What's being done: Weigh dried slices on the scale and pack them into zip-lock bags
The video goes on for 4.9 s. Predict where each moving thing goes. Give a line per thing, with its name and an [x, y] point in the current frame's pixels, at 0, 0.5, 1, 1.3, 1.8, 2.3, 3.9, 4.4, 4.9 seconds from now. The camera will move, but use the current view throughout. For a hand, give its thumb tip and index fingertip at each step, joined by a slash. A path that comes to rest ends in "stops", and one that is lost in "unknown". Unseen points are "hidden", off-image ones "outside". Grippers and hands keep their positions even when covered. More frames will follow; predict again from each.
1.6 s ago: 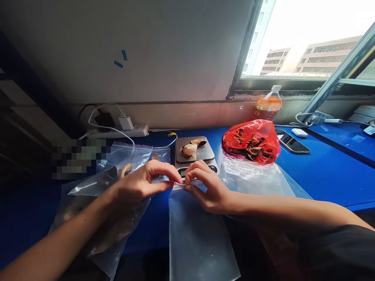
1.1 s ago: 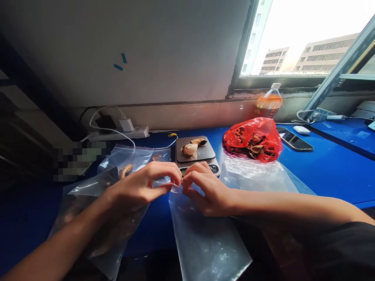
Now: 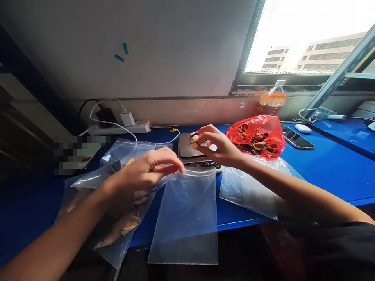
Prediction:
clear zip-lock bag: [186, 217] [192, 212] [190, 202] [193, 192] [197, 178] [204, 199] [128, 162] [135, 167] [136, 175]
pale rounded dried slice: [196, 141] [194, 179] [190, 189] [191, 197] [197, 186] [202, 202] [123, 164] hidden hidden
dark-tipped dried slice: [203, 136] [203, 136] [196, 151] [202, 178] [204, 169] [210, 187] [141, 158] hidden hidden
left hand: [178, 169]/[183, 175] [181, 165]/[183, 173] [180, 158]/[179, 162] [178, 149]/[175, 154] [177, 151]/[167, 144] [183, 158]/[182, 155] [139, 120]/[137, 130] [157, 147]/[158, 144] [156, 149]/[158, 146]
right hand: [196, 148]/[197, 149] [205, 139]/[199, 135] [198, 153]/[194, 152] [201, 152]/[202, 153] [204, 143]/[201, 132] [186, 158]/[187, 162] [245, 126]/[247, 128] unknown

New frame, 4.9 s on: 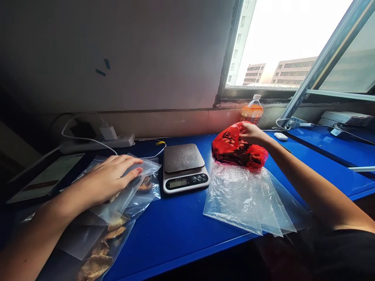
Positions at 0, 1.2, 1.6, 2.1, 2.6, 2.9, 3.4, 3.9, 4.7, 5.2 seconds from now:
long dark dried slice: hidden [244, 139] [192, 161] [181, 157] stops
left hand: [139, 168]/[142, 164] [139, 171]/[144, 166] [140, 171]/[145, 166] [143, 176]/[145, 166] [141, 176]/[143, 167] stops
right hand: [236, 136]/[233, 135] [252, 137]/[241, 139] [200, 155]/[192, 159] [235, 142]/[231, 145] [235, 135]/[231, 137] [236, 143]/[234, 144] unknown

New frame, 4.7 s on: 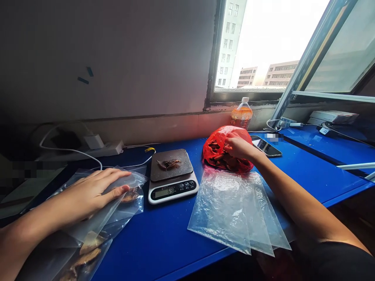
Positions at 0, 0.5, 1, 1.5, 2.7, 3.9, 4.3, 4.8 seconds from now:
blackish dried slice: hidden hidden [202, 187] [204, 177] [179, 157] hidden hidden hidden
curled brown dried slice: hidden hidden hidden hidden hidden [201, 157] [182, 150] [177, 156]
right hand: [226, 147]/[224, 148] [225, 139]/[229, 144] [209, 172]/[209, 168] [211, 176]/[202, 178] [179, 149]/[181, 150] [204, 161]/[200, 164] [183, 155]/[179, 154] [214, 193]/[214, 178]

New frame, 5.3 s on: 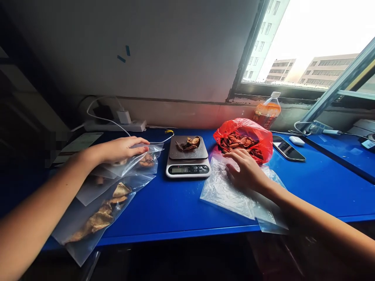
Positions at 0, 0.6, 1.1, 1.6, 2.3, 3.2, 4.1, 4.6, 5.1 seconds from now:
curled brown dried slice: [193, 141] [193, 141] [203, 140] [214, 138] hidden hidden hidden hidden hidden
small brown and tan dried slice: hidden hidden hidden hidden hidden hidden hidden [224, 147] [191, 141]
clear zip-lock bag: [229, 189] [223, 187] [175, 169] [141, 160] [140, 165] [138, 166] [138, 165] [137, 166] [134, 166]
left hand: [150, 148]/[149, 146] [178, 155]/[188, 147] [163, 138]/[167, 131] [138, 132]/[141, 127] [144, 137]/[146, 133] [144, 138]/[147, 133] [145, 139]/[148, 134] [137, 135]/[144, 130] [140, 137]/[144, 132]
right hand: [227, 166]/[222, 161] [212, 162]/[196, 166] [206, 134]/[197, 129] [219, 143]/[214, 136] [233, 147]/[228, 148] [242, 138]/[236, 136] [241, 148]/[242, 143] [227, 141]/[224, 137] [195, 137]/[194, 132]

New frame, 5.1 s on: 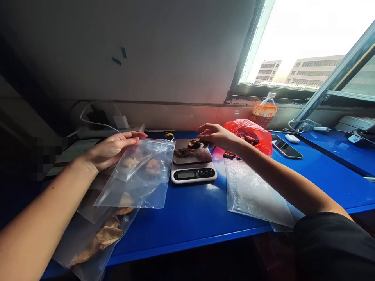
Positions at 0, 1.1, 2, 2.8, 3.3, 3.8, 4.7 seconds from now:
clear zip-lock bag: [139, 173] [139, 177] [177, 214] [186, 232] [198, 218] [195, 214] [193, 229]
left hand: [141, 142]/[146, 137] [146, 147]/[142, 141] [177, 171]/[184, 171] [184, 187]/[197, 186] [191, 218]/[200, 215] [185, 193]/[203, 184] [169, 203]/[186, 206]
right hand: [198, 139]/[197, 134] [243, 131]/[240, 127] [204, 172]/[201, 173] [194, 180]/[197, 183] [195, 192]/[197, 195] [195, 192]/[196, 195] [199, 204]/[192, 206]

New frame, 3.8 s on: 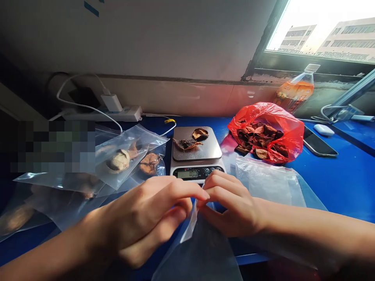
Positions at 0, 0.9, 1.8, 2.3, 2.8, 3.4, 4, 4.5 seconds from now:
long dark dried slice: [187, 144] [187, 144] [187, 144] [206, 162] [201, 174] [194, 206] [196, 214] [206, 216]
small brown and tan dried slice: [200, 134] [200, 134] [200, 134] [200, 134] [200, 134] [203, 144] [204, 203] [208, 196]
clear zip-lock bag: [198, 248] [194, 248] [213, 262] [206, 241] [215, 245] [212, 251] [185, 234] [201, 206]
left hand: [184, 215]/[211, 205] [164, 215]/[186, 222] [184, 230]/[186, 243] [174, 196]/[173, 203] [181, 199]/[181, 207] [184, 197]/[186, 202] [182, 170]/[182, 167] [176, 159]/[178, 144]
right hand: [199, 205]/[199, 210] [202, 211]/[194, 214] [200, 143]/[199, 145] [224, 150]/[220, 156] [216, 162]/[209, 166] [202, 143]/[195, 141] [204, 176]/[215, 181] [217, 150]/[217, 137]

